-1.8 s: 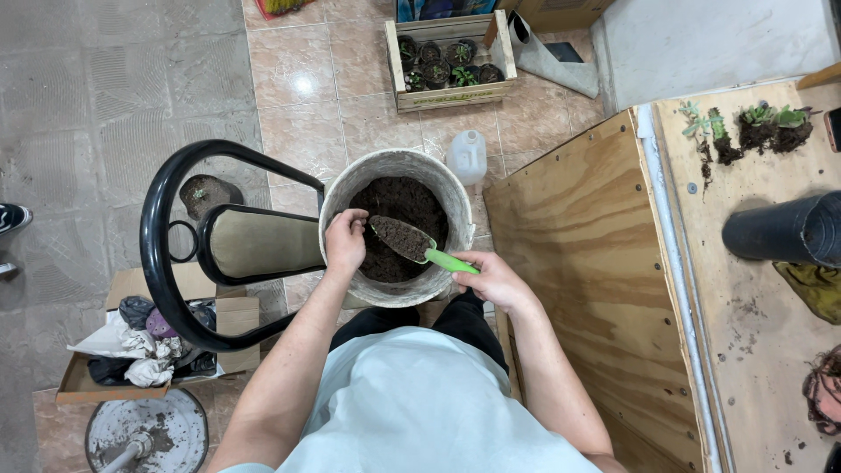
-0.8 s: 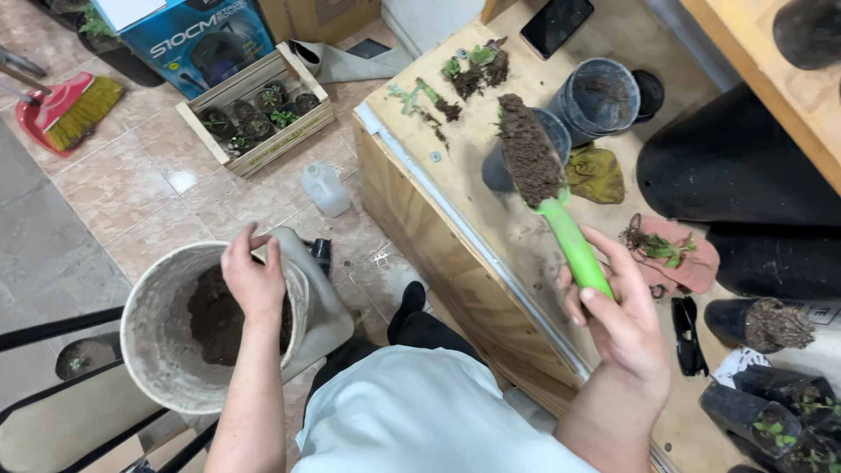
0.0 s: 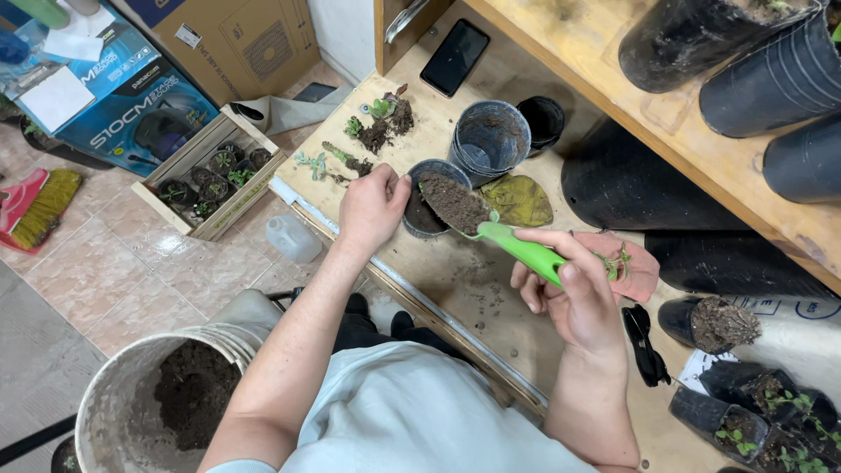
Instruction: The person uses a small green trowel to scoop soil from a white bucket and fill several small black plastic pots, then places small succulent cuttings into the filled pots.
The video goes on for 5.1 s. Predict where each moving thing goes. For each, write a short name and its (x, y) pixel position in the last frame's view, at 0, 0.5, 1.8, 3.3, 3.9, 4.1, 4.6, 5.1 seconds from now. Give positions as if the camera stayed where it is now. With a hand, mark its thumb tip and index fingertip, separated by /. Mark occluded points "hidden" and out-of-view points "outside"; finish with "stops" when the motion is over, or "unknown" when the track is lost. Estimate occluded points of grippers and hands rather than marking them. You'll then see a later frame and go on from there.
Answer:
small green trowel: (484, 227) (459, 179) (457, 194) (455, 189) (459, 194) (454, 194) (454, 193) (461, 192)
left hand: (411, 179)/(396, 196) (406, 181)/(395, 195) (404, 177)/(394, 195) (406, 179)/(395, 195) (407, 189)/(397, 206) (403, 205)/(395, 223) (404, 179)/(395, 194) (412, 176)/(399, 190)
right hand: (568, 267)/(522, 231) (465, 173)/(470, 173) (479, 186)/(473, 186) (478, 189)/(482, 181) (475, 191)/(488, 189) (471, 194)/(483, 190) (469, 193)/(482, 190) (478, 190)/(493, 187)

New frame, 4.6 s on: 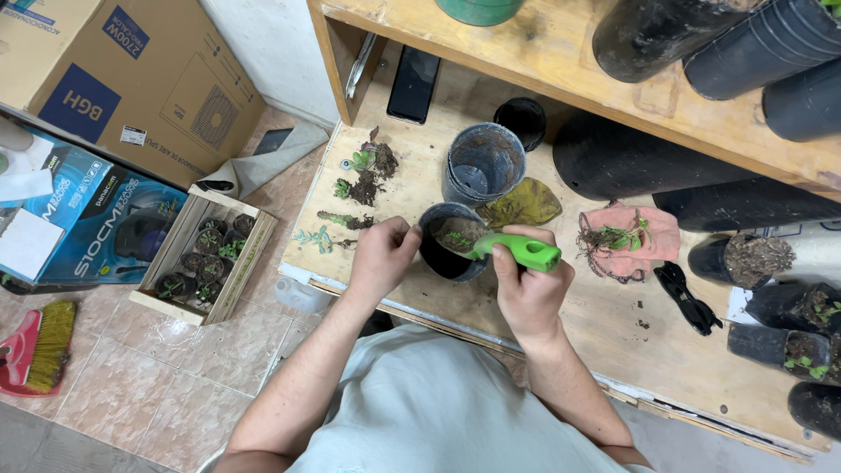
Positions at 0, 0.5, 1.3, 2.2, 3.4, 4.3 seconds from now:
left hand: (416, 230)/(412, 246) (422, 223)/(413, 240) (419, 244)/(421, 263) (424, 247)/(427, 266) (417, 239)/(415, 258) (419, 221)/(416, 237)

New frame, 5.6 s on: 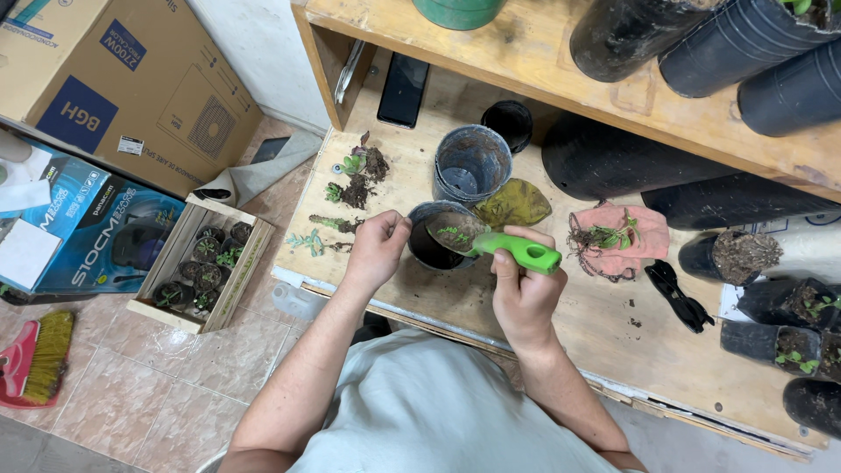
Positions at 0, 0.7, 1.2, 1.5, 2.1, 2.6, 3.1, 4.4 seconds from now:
left hand: (406, 223)/(404, 240) (405, 224)/(404, 241) (408, 237)/(408, 255) (412, 243)/(413, 262) (412, 246)/(412, 265) (412, 246)/(412, 266) (412, 246)/(412, 265) (414, 240)/(407, 256)
right hand: (503, 243)/(508, 227) (493, 244)/(506, 228) (504, 255)/(511, 237) (511, 255)/(515, 233) (506, 242)/(517, 229) (507, 243)/(515, 230) (487, 251)/(495, 235) (502, 261)/(513, 239)

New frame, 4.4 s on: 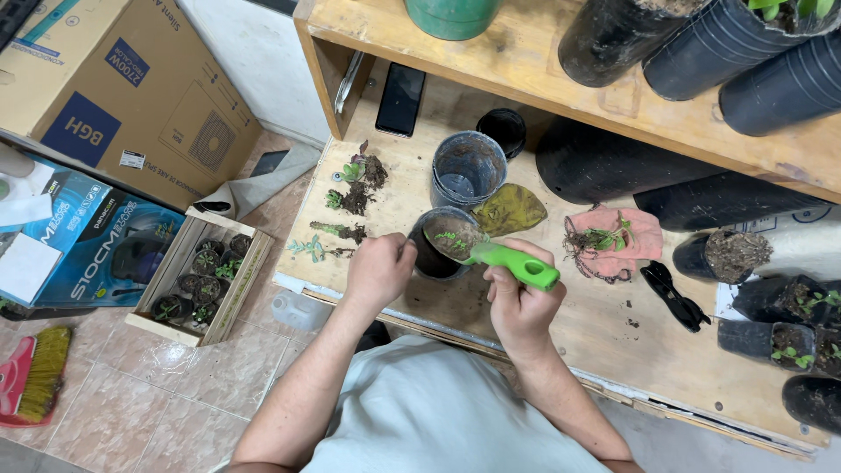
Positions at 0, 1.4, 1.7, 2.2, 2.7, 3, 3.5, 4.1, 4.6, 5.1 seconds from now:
small green trowel: (481, 251) (472, 243) (461, 242) (459, 250) (472, 242) stops
left hand: (412, 246)/(406, 262) (407, 240)/(399, 258) (407, 249)/(405, 267) (404, 230)/(398, 250) (403, 229)/(398, 246) (406, 235)/(402, 251) (401, 233)/(403, 250) (395, 238)/(397, 252) (404, 255)/(411, 269) (395, 238)/(398, 258)
right hand: (498, 262)/(508, 241) (489, 247)/(496, 232) (474, 243)/(482, 229) (472, 251)/(477, 237) (482, 244)/(491, 229) (473, 243)/(485, 228) (484, 246)/(494, 231) (478, 247)/(490, 232) (475, 246)/(488, 229) (473, 253)/(488, 234)

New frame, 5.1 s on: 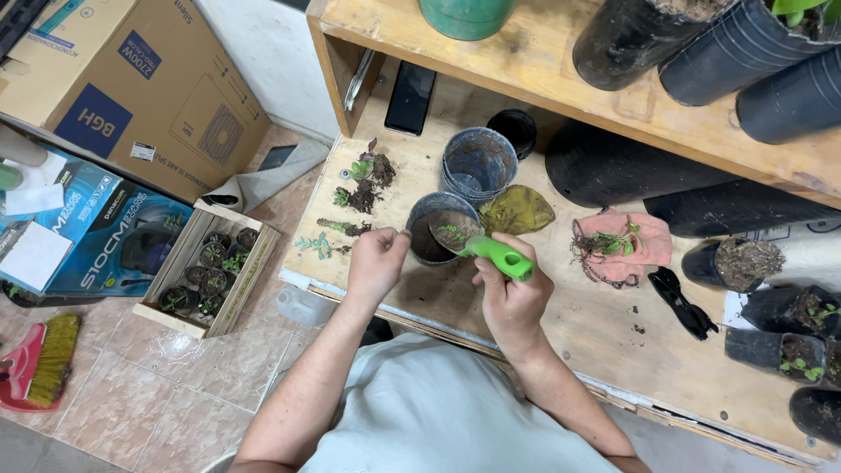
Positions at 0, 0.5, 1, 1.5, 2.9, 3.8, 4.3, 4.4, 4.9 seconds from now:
small green trowel: (476, 244) (473, 240) (482, 238) (482, 239) (480, 242) (480, 261) (473, 242) stops
left hand: (402, 236)/(404, 256) (406, 230)/(404, 246) (408, 246)/(410, 263) (428, 260)/(431, 277) (418, 242)/(416, 263) (419, 247)/(416, 269) stops
right hand: (481, 254)/(496, 235) (483, 246)/(495, 228) (501, 248)/(511, 228) (495, 243)/(505, 226) (493, 245)/(505, 231) (499, 260)/(505, 249) (489, 241)/(501, 229) (488, 242)/(499, 228) (492, 250)/(501, 235)

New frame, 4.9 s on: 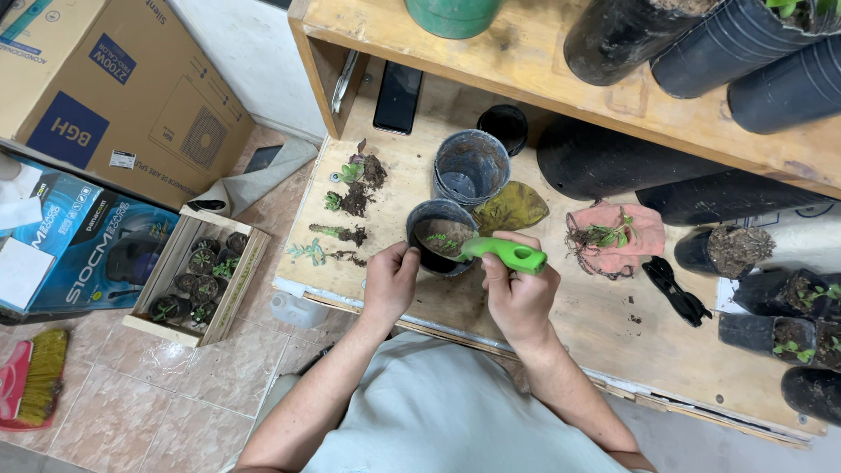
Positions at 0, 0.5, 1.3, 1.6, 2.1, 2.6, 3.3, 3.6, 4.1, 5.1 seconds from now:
small green trowel: (470, 247) (485, 240) (500, 258) (495, 259) (464, 330) (384, 468) outside outside (303, 468) outside
left hand: (412, 252)/(412, 273) (411, 248)/(408, 269) (399, 227)/(394, 245) (379, 249)/(384, 261) (424, 353)/(436, 358) (401, 443)/(400, 442) outside outside outside outside
right hand: (491, 251)/(499, 235) (506, 244)/(514, 230) (547, 268)/(541, 250) (587, 257)/(559, 244) (546, 287)/(510, 283) (411, 428)/(393, 410) outside outside (326, 466)/(333, 459) outside

